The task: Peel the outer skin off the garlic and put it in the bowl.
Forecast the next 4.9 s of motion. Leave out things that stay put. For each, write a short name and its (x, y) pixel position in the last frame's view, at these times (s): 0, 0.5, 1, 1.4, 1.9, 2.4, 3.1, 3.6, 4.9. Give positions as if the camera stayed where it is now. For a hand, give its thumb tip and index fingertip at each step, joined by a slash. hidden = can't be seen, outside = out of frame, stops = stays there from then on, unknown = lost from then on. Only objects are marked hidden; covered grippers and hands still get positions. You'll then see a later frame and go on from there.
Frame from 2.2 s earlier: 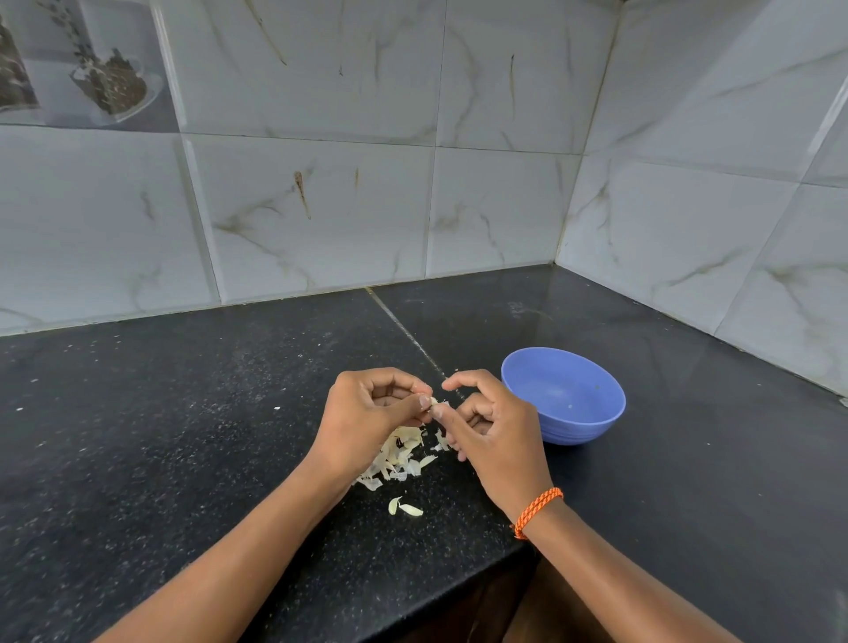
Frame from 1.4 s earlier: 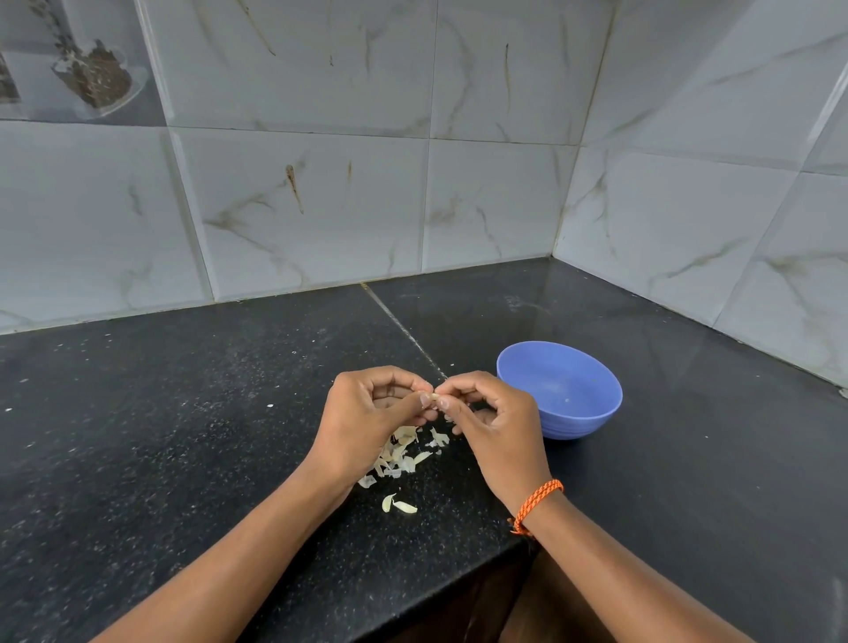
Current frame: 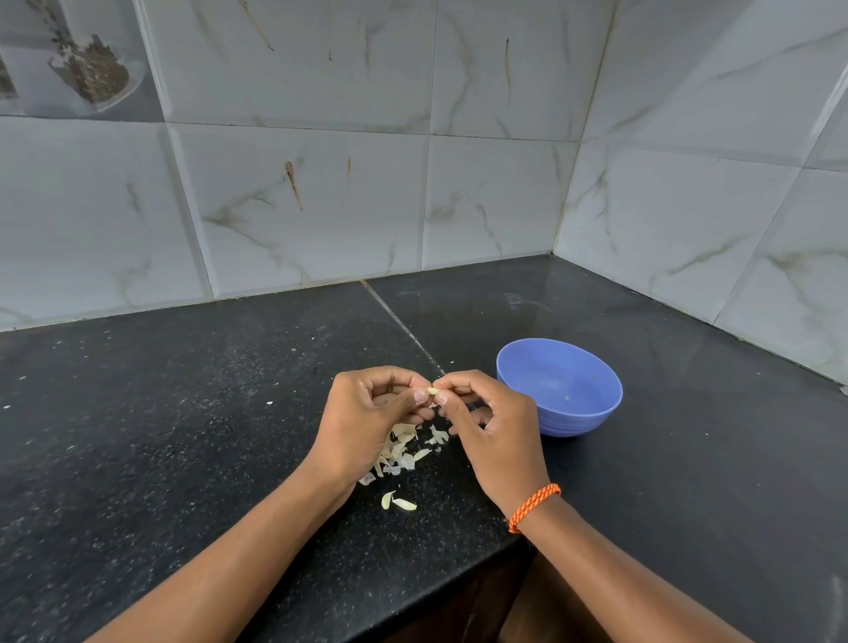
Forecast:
left hand: (424, 391)/(428, 391) (429, 388)/(435, 384) (428, 385)/(430, 390) (429, 384)/(434, 392) (421, 392)/(435, 385) (430, 389)/(432, 381) (429, 391)/(434, 388) (431, 395)/(439, 392) (433, 406)/(439, 397)
right hand: (445, 391)/(440, 384) (454, 383)/(448, 383) (445, 386)/(441, 382) (447, 391)/(439, 373) (452, 388)/(449, 377) (436, 399)/(442, 390) (443, 394)/(445, 390) (441, 392)/(444, 404) (443, 404)/(466, 387)

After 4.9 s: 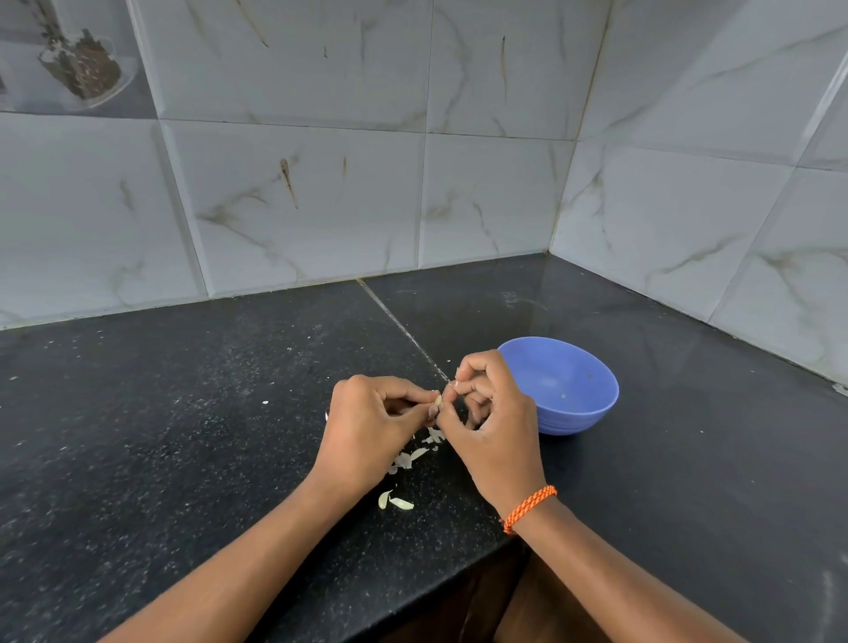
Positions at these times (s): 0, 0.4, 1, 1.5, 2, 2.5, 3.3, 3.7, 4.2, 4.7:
left hand: (429, 405)/(436, 396) (432, 399)/(437, 391) (435, 403)/(437, 396) (428, 396)/(433, 394) (433, 397)/(450, 387) (422, 385)/(433, 392) (425, 394)/(432, 391) (425, 394)/(434, 392) (424, 390)/(436, 391) (441, 393)/(447, 393)
right hand: (440, 403)/(463, 385) (440, 398)/(450, 356) (440, 398)/(469, 377) (440, 393)/(471, 370) (444, 395)/(468, 368) (471, 389)/(461, 369) (438, 397)/(440, 355) (440, 404)/(439, 364) (448, 390)/(461, 390) (460, 388)/(478, 396)

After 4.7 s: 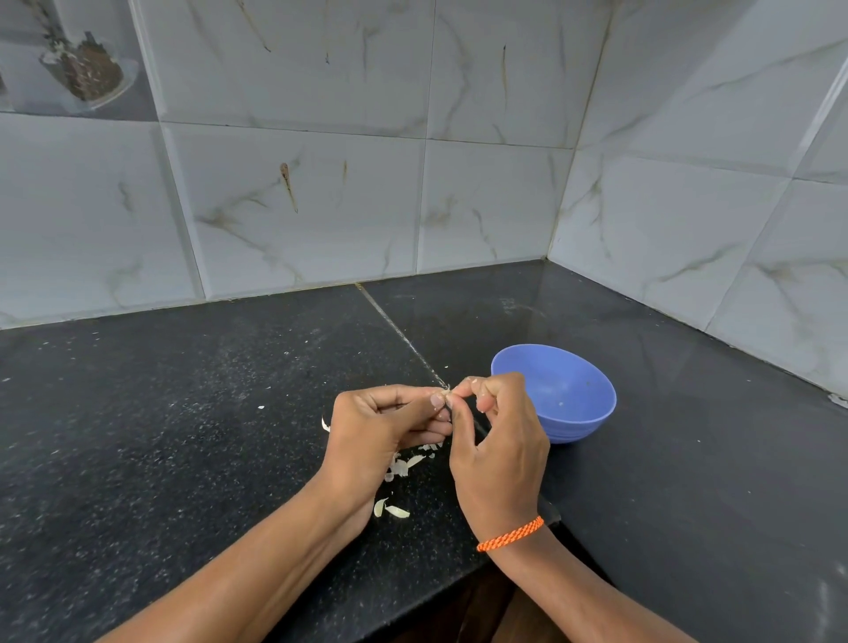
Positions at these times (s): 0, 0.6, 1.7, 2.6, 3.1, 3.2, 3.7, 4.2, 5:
left hand: (439, 400)/(445, 400) (428, 399)/(431, 392) (441, 416)/(440, 411) (429, 401)/(430, 395) (436, 409)/(435, 407) (434, 406)/(435, 403) (436, 406)/(435, 405) (428, 399)/(428, 401) (416, 401)/(434, 378)
right hand: (457, 395)/(475, 403) (441, 390)/(451, 355) (451, 402)/(459, 366) (442, 400)/(459, 354) (446, 399)/(462, 361) (442, 401)/(461, 358) (445, 404)/(463, 367) (442, 393)/(458, 354) (452, 377)/(459, 351)

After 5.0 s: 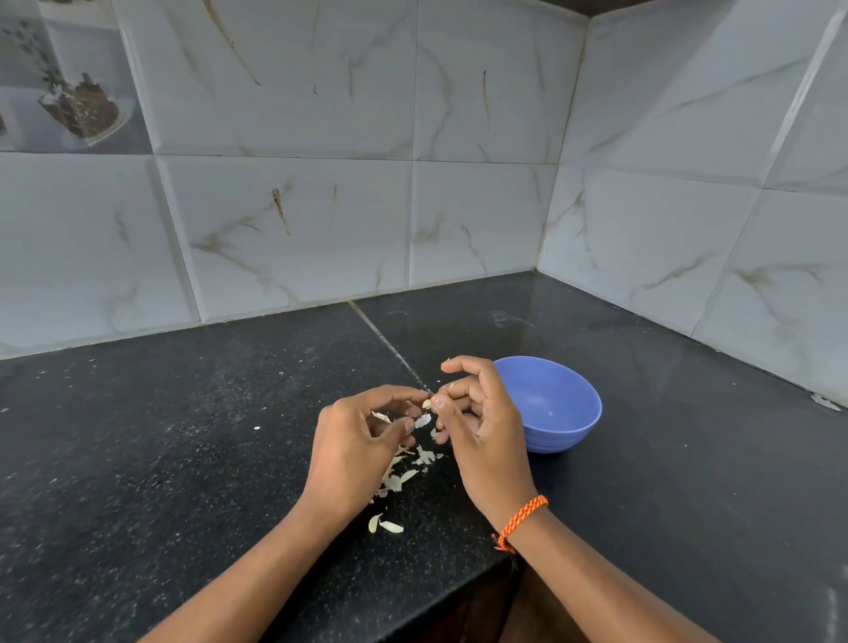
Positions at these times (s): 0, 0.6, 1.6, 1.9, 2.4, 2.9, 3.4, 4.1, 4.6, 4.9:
small garlic clove: (427, 404) (433, 386) (414, 403) (412, 404) (419, 402) (459, 369) hidden hidden hidden hidden
small garlic clove: (391, 526) (391, 526) (391, 526) (391, 526) (391, 526) (391, 526) (391, 526) (391, 526) (410, 459) (414, 450)
left hand: (407, 416)/(423, 394) (425, 403)/(427, 394) (411, 402)/(414, 393) (408, 402)/(406, 398) (401, 398)/(410, 394) (382, 394)/(397, 378) (379, 391)/(368, 406) (381, 404)/(375, 418) (399, 422)/(392, 431) (373, 397)/(387, 397)
right hand: (441, 392)/(446, 367) (446, 374)/(444, 362) (423, 399)/(437, 369) (418, 401)/(432, 366) (425, 398)/(439, 356) (470, 366)/(473, 327) (538, 340)/(532, 363) (378, 502)/(385, 502) (415, 455)/(417, 458) (431, 442)/(415, 438)

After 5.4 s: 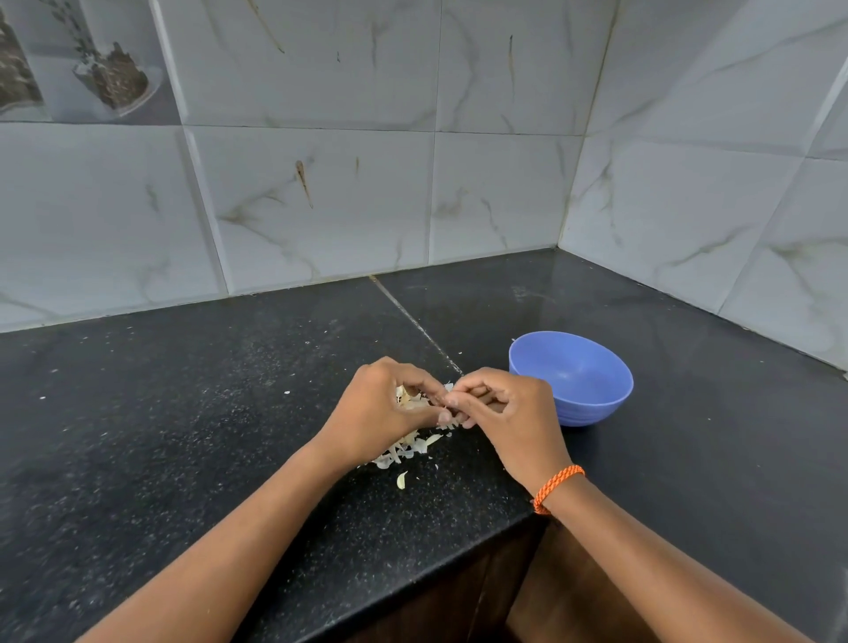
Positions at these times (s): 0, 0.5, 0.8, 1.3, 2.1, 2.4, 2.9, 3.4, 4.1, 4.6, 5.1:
small garlic clove: (445, 401) (449, 388) (454, 385) (451, 385) (453, 384) (453, 381) (453, 382) hidden hidden (455, 400) (456, 395)
left hand: (448, 412)/(447, 401) (443, 391)/(442, 394) (444, 379)/(445, 388) (443, 385)/(449, 378) (443, 386)/(445, 390) (440, 381)/(444, 383) (427, 372)/(434, 374) (432, 392)/(420, 390) (424, 379)/(439, 375) (450, 397)/(453, 404) (450, 393)/(446, 396)
right hand: (452, 395)/(452, 392) (459, 392)/(456, 382) (462, 389)/(462, 384) (459, 388)/(458, 379) (466, 383)/(461, 375) (465, 383)/(455, 371) (466, 385)/(457, 374) (471, 404)/(464, 411) (457, 421)/(450, 431) (463, 402)/(461, 392) (463, 397)/(465, 376)

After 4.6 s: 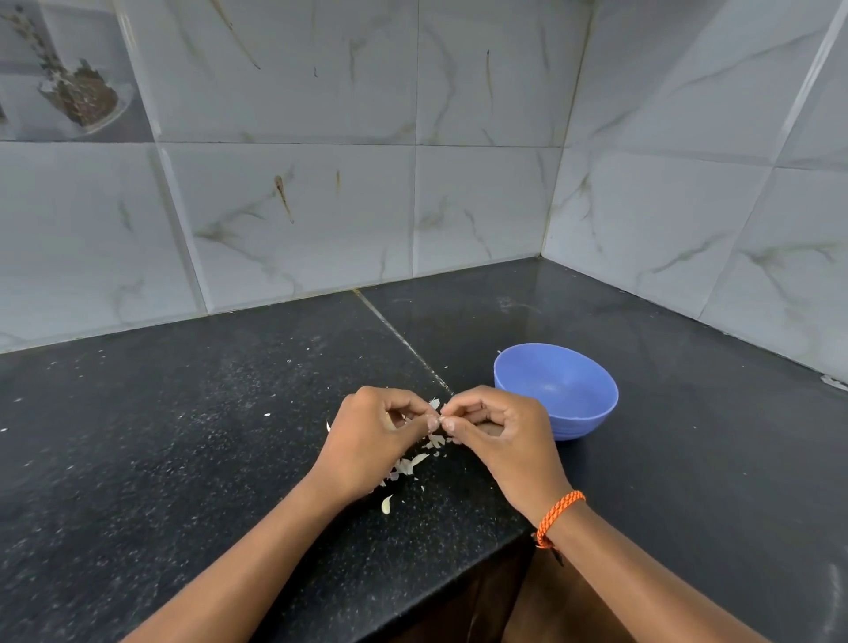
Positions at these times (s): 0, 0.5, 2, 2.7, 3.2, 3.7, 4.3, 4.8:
left hand: (435, 415)/(438, 423) (434, 412)/(431, 415) (423, 400)/(430, 408) (436, 405)/(436, 381) (434, 411)/(432, 374) (442, 412)/(435, 366) (432, 401)/(432, 369) (420, 396)/(436, 373)
right hand: (448, 420)/(445, 411) (448, 415)/(449, 394) (451, 407)/(450, 407) (445, 412)/(450, 411) (454, 408)/(455, 405) (456, 406)/(452, 404) (442, 417)/(442, 399) (451, 417)/(447, 406)

